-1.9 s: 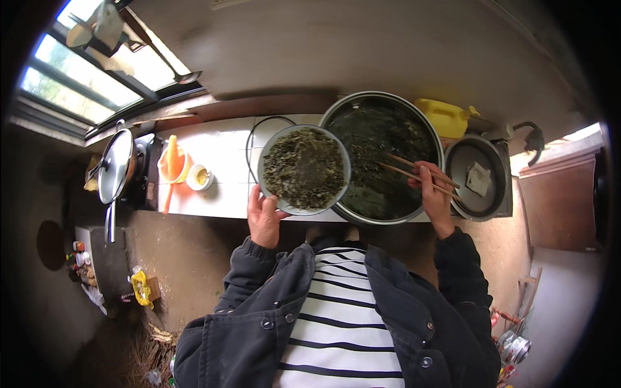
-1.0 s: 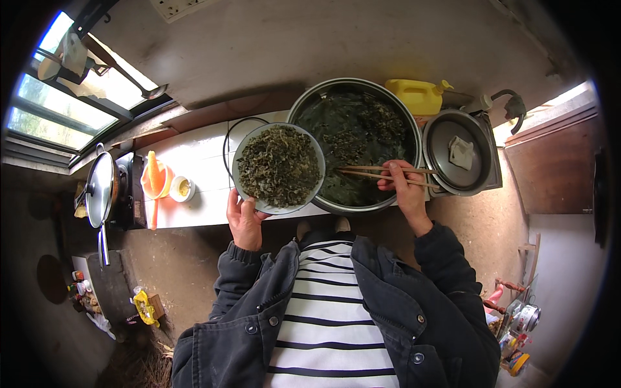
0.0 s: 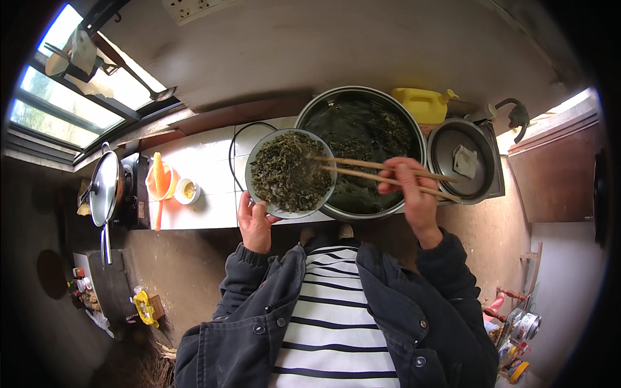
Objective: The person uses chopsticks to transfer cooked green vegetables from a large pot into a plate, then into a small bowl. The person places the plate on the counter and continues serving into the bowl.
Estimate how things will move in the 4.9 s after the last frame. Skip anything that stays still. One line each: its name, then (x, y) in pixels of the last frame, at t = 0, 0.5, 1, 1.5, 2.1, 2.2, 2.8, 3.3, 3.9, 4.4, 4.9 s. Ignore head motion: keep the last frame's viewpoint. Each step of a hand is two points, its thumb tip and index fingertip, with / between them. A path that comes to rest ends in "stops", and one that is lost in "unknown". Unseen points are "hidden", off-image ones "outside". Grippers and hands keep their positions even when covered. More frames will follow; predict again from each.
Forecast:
wide pale dish of greens: (290, 173) (297, 172) (286, 171) (287, 172) (300, 173) (301, 174) (304, 173) (305, 173) (293, 170) stops
pair of wooden chopsticks: (388, 175) (405, 178) (410, 176) (416, 176) (389, 169) (389, 168) (392, 172) (409, 171) (423, 169) (419, 173) (426, 176)
left hand: (262, 202)/(261, 188) (267, 201)/(265, 186) (258, 202)/(255, 186) (259, 201)/(256, 186) (270, 201)/(269, 186) (271, 201)/(270, 186) (273, 200)/(271, 184) (273, 198)/(272, 183) (265, 198)/(263, 184) stops
right hand: (407, 165)/(393, 163) (426, 170)/(410, 165) (417, 166)/(407, 168) (430, 165)/(419, 169) (413, 156)/(396, 157) (413, 156)/(396, 157) (415, 158)/(398, 159) (436, 164)/(419, 162) (431, 161)/(421, 160) (429, 166)/(418, 167) (441, 170)/(430, 170)

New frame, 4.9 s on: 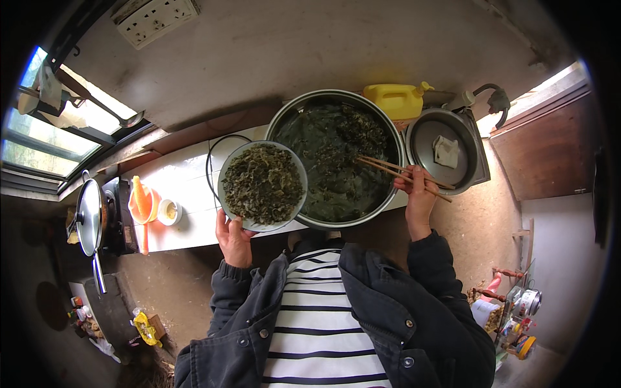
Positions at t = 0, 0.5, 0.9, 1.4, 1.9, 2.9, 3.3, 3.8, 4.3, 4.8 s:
wide pale dish of greens: (262, 186) (266, 189) (265, 190) (277, 188) (285, 195) (277, 197) (277, 196) (276, 196) (284, 201) (286, 198)
pair of wooden chopsticks: (404, 175) (395, 168) (397, 173) (386, 173) (371, 187) (366, 187) (372, 187) (354, 186) (364, 188) (373, 192)
left hand: (237, 217)/(233, 203) (239, 219)/(235, 205) (240, 221)/(235, 207) (249, 217)/(247, 201) (257, 223)/(256, 207) (252, 227)/(250, 211) (252, 226)/(249, 210) (256, 227)/(252, 211) (263, 231)/(258, 215) (264, 229)/(259, 212)
right hand: (418, 167)/(407, 168) (406, 160)/(395, 160) (407, 165)/(397, 166) (412, 166)/(397, 165) (396, 178)/(378, 177) (396, 177)/(378, 178) (402, 175)/(384, 175) (390, 173)/(370, 171) (388, 173)/(371, 173) (399, 176)/(383, 178)

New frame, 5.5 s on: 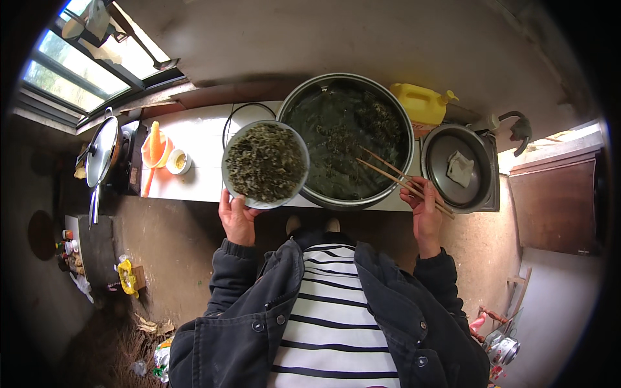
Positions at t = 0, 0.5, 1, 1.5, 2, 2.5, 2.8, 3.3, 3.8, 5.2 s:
wide pale dish of greens: (265, 165) (213, 179) (210, 182) (213, 181) (215, 181) (210, 185) stops
pair of wooden chopsticks: (404, 180) (398, 190) (379, 199) (383, 201) (387, 204) (351, 192) (352, 195) (341, 194) stops
left hand: (241, 196)/(239, 182) (215, 202)/(214, 195) (216, 202)/(214, 194) (218, 202)/(216, 194) (217, 201)/(216, 197) (212, 203)/(209, 199) (212, 218)/(209, 214) (281, 214)/(278, 219) (410, 281)/(397, 279) outside
right hand: (429, 183)/(415, 179) (428, 196)/(419, 189) (412, 207)/(404, 199) (418, 211)/(407, 202) (415, 214)/(410, 206) (353, 209)/(355, 199) (343, 218)/(349, 194) (398, 316)/(408, 313) outside/(405, 385) outside

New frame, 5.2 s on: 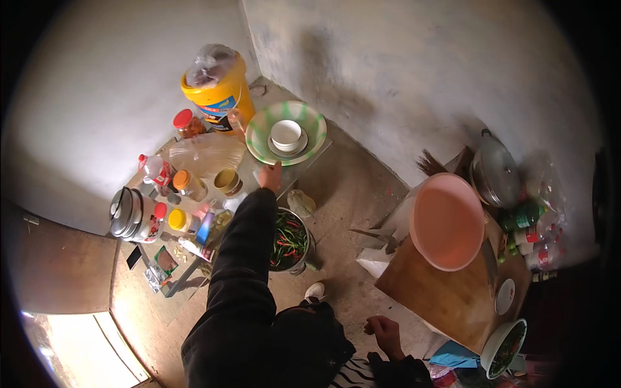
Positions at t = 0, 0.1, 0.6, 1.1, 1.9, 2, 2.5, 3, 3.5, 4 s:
small white bowl: (285, 134) (285, 134) (285, 135) (324, 181) outside outside hidden hidden hidden hidden
left hand: (279, 165)/(276, 176) (281, 147)/(276, 160) (275, 142)/(277, 150) (306, 193)/(306, 205) outside outside outside outside unknown
right hand: (372, 324)/(367, 326) (373, 313)/(368, 316) (367, 301)/(363, 305) (386, 263)/(386, 250) outside outside outside unknown

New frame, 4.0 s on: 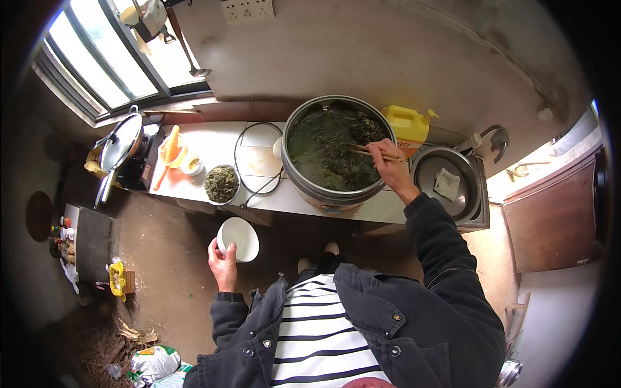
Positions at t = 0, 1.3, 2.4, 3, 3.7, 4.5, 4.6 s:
pair of wooden chopsticks: (374, 153) (387, 156) (414, 148) (403, 145) (409, 145) (426, 144) (426, 145)
small white bowl: (238, 240) (242, 167) (311, 145) (309, 146) (312, 148) (328, 144) (329, 144)
left hand: (234, 245)/(221, 238) (226, 172)/(228, 171) (288, 146)/(302, 153) (285, 146)/(297, 154) (289, 147)/(301, 156) (314, 143)/(316, 151) (316, 144)/(317, 151)
right hand: (372, 149)/(370, 147) (399, 149)/(389, 152) (426, 143)/(419, 139) (408, 138)/(401, 139) (424, 143)/(415, 143) (439, 141)/(430, 140) (438, 142)/(429, 141)

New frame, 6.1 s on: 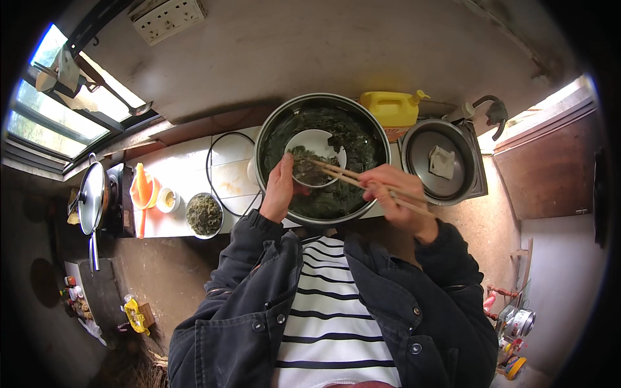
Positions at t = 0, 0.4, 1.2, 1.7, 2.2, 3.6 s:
pair of wooden chopsticks: (369, 184) (392, 167) (382, 163) (389, 166) (375, 181) (385, 145)
small white bowl: (315, 158) (314, 162) (298, 156) (297, 158) (299, 157) (269, 162)
left hand: (287, 154)/(306, 159) (286, 157)/(306, 164) (269, 157)/(290, 159) (270, 160)/(289, 161) (272, 161)/(289, 162) (242, 170)/(259, 166)
right hand: (372, 184)/(366, 178) (400, 158)/(386, 157) (406, 158)/(391, 154) (417, 170)/(401, 161) (391, 177)/(378, 175) (391, 138)/(382, 137)

